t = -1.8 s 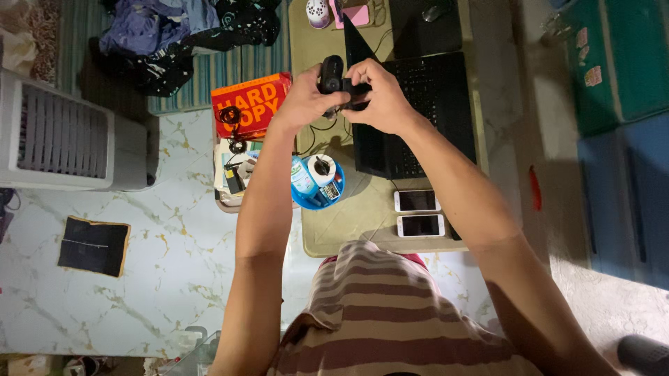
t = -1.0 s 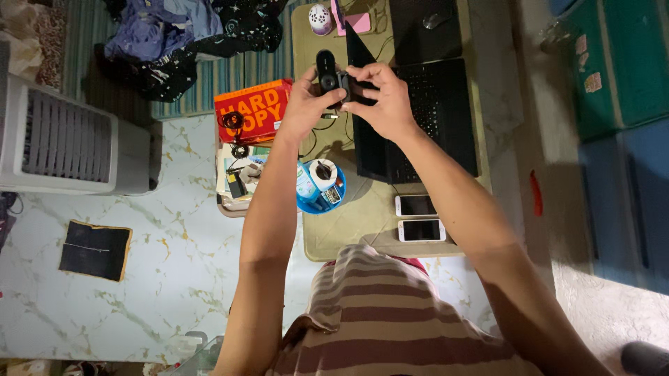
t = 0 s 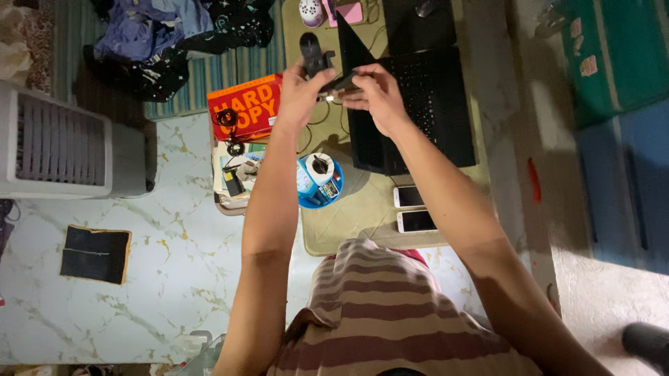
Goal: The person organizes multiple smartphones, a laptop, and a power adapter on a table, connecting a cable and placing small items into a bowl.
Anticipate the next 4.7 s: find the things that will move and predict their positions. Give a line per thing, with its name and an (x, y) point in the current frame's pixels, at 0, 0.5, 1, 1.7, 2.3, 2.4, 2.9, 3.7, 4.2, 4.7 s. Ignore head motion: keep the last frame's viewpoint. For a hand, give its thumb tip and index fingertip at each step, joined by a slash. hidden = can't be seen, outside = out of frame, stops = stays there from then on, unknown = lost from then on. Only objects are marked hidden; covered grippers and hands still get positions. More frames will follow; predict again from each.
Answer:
black clip-on webcam: (315, 60) (350, 70) (353, 79) (359, 74) (359, 82) (360, 79) (359, 79) (359, 84) (356, 82) (337, 81)
left hand: (333, 73)/(329, 59) (343, 92)/(342, 72) (343, 93)/(342, 74) (347, 94)/(341, 70) (334, 95)/(339, 89) (337, 94)/(341, 85) (340, 93)/(337, 83) (345, 91)/(336, 82) (340, 91)/(334, 82) (328, 94)/(329, 85)
right hand: (356, 78)/(353, 74) (365, 102)/(365, 86) (352, 98)/(354, 87) (346, 109)/(379, 69) (361, 97)/(379, 57) (365, 96)/(384, 55) (368, 97)/(383, 51) (361, 93)/(369, 71) (351, 92)/(365, 62) (344, 103)/(348, 59)

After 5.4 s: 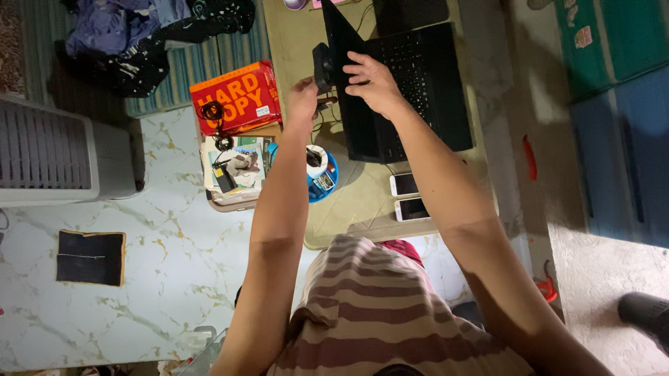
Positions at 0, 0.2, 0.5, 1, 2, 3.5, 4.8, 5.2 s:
black USB cable: (325, 113) (325, 113) (325, 113) (325, 113) (306, 104) outside (469, 25) outside
left hand: (319, 78)/(323, 77) (316, 81)/(321, 77) (305, 83)/(311, 79) (325, 74)/(320, 74) (274, 68)/(280, 83) (213, 69)/(212, 67) (440, 68)/(433, 56) (438, 54)/(430, 53)
right hand: (349, 92)/(350, 55) (353, 92)/(353, 58) (355, 93)/(358, 60) (340, 90)/(336, 71) (344, 85)/(346, 72) outside (430, 33)/(422, 30) (447, 4)/outside

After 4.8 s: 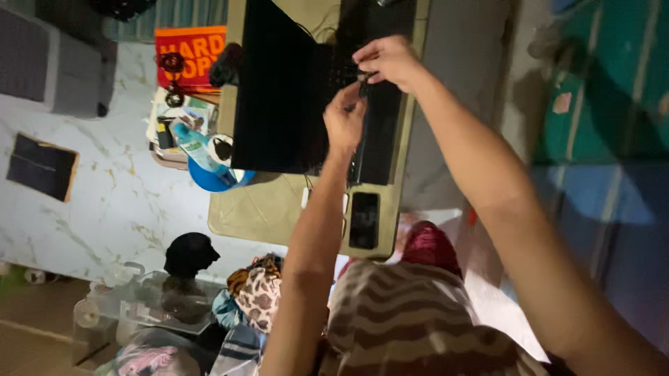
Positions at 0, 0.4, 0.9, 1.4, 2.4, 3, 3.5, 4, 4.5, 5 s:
black laptop: (314, 104) (314, 104) (314, 104) (314, 104) (314, 104) (344, 116) (343, 112) (334, 95) (332, 105) (322, 107)
black USB cable: (361, 77) (382, 43) (391, 39) (389, 45) (390, 39) (386, 50) (378, 40) (370, 30) (383, 46) (357, 58)
left hand: (362, 102)/(358, 87) (380, 84)/(374, 79) (406, 46)/(402, 45) (395, 51)/(390, 55) (402, 55)/(389, 63) (387, 89)/(395, 87) (391, 82)/(393, 81) (381, 73)/(389, 66) (380, 81)/(385, 75) (382, 87)/(383, 81)
right hand: (360, 64)/(355, 57) (398, 36)/(389, 17) (412, 32)/(405, 27) (390, 36)/(386, 36) (391, 42)/(381, 41) (386, 46)/(377, 47) (378, 35)/(374, 39) (375, 21)/(369, 25) (388, 32)/(383, 43) (361, 45)/(360, 54)

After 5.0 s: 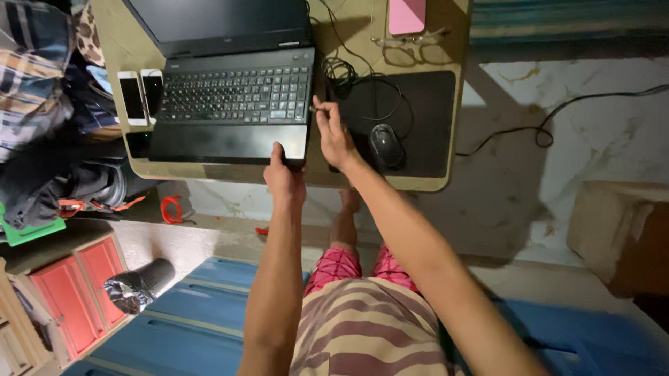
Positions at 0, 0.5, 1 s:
black USB cable: (322, 108) (332, 72) (333, 72)
right hand: (321, 113)/(318, 112) (323, 75)/(328, 69) (326, 75)/(328, 66)

